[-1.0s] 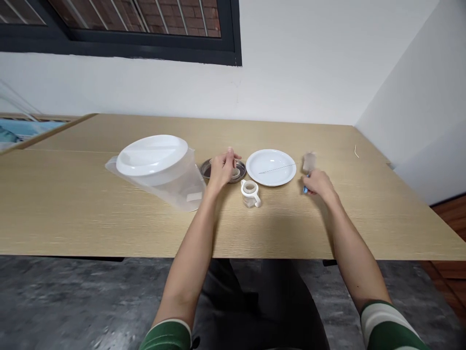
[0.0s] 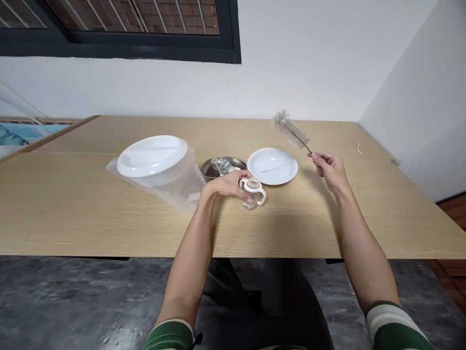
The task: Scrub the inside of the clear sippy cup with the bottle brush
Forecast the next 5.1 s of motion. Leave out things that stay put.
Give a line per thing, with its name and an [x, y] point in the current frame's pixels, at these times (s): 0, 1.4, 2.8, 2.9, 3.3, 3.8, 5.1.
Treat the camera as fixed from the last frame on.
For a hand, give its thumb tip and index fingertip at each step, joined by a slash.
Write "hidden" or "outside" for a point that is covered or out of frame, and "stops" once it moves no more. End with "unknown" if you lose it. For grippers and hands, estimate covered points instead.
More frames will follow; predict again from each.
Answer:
clear sippy cup with white handles: [252, 193] [253, 191] [243, 181] [243, 182] [242, 182] [244, 181] [239, 178]
bottle brush with blue handle: hidden [296, 155] [290, 179] [292, 179] [290, 179] [288, 178] [284, 175]
left hand: [251, 203]/[256, 186] [255, 203]/[251, 185] [248, 186]/[248, 173] [247, 185]/[248, 172] [247, 182]/[249, 172] [249, 182]/[249, 172] [242, 180]/[244, 169]

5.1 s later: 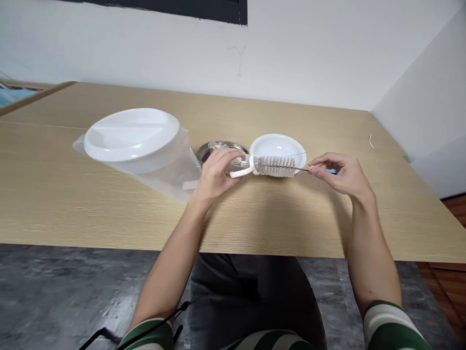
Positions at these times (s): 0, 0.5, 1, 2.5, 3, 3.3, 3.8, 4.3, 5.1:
clear sippy cup with white handles: [240, 166] [241, 172] [244, 172] [260, 194] [260, 192] [255, 192] [243, 186] [242, 185] [237, 184]
bottle brush with blue handle: [291, 167] [297, 163] [301, 164] [312, 175] [310, 175] [305, 177] [282, 176] [280, 179] [274, 179]
left hand: [244, 170]/[246, 157] [248, 181]/[249, 162] [248, 181]/[250, 163] [274, 210]/[279, 187] [274, 202]/[272, 188] [264, 200]/[265, 185] [250, 194]/[248, 181] [247, 192]/[246, 179] [242, 192]/[244, 179]
right hand: [308, 169]/[310, 169] [325, 162]/[327, 157] [332, 152]/[332, 166] [346, 159]/[334, 159] [341, 162]/[333, 160] [343, 169]/[335, 157] [299, 175]/[298, 170] [296, 182]/[293, 179] [291, 178]/[293, 177]

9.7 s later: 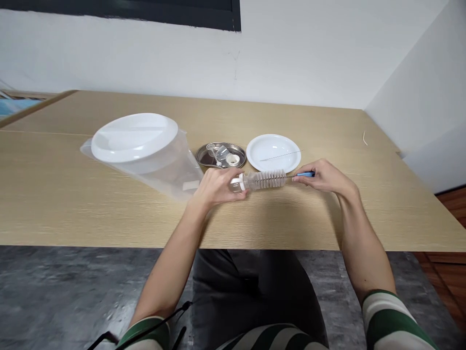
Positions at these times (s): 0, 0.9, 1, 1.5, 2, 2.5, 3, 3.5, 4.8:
clear sippy cup with white handles: [237, 183] [238, 183] [238, 183] [241, 183] [246, 187] [245, 188] [243, 189] [238, 184] [239, 170]
bottle brush with blue handle: [277, 178] [281, 177] [282, 177] [279, 179] [274, 183] [278, 182] [282, 182] [295, 170] [307, 152]
left hand: [244, 188]/[243, 174] [244, 189]/[243, 176] [244, 189]/[243, 175] [247, 189]/[246, 176] [251, 192]/[251, 180] [250, 194]/[251, 180] [249, 196]/[250, 182] [242, 192]/[244, 178] [244, 165]/[238, 154]
right hand: [292, 180]/[292, 181] [296, 178]/[294, 176] [296, 178]/[295, 176] [292, 181]/[290, 184] [285, 184]/[284, 189] [292, 184]/[290, 185] [297, 184]/[296, 185] [310, 172]/[309, 174] [311, 159]/[307, 160]

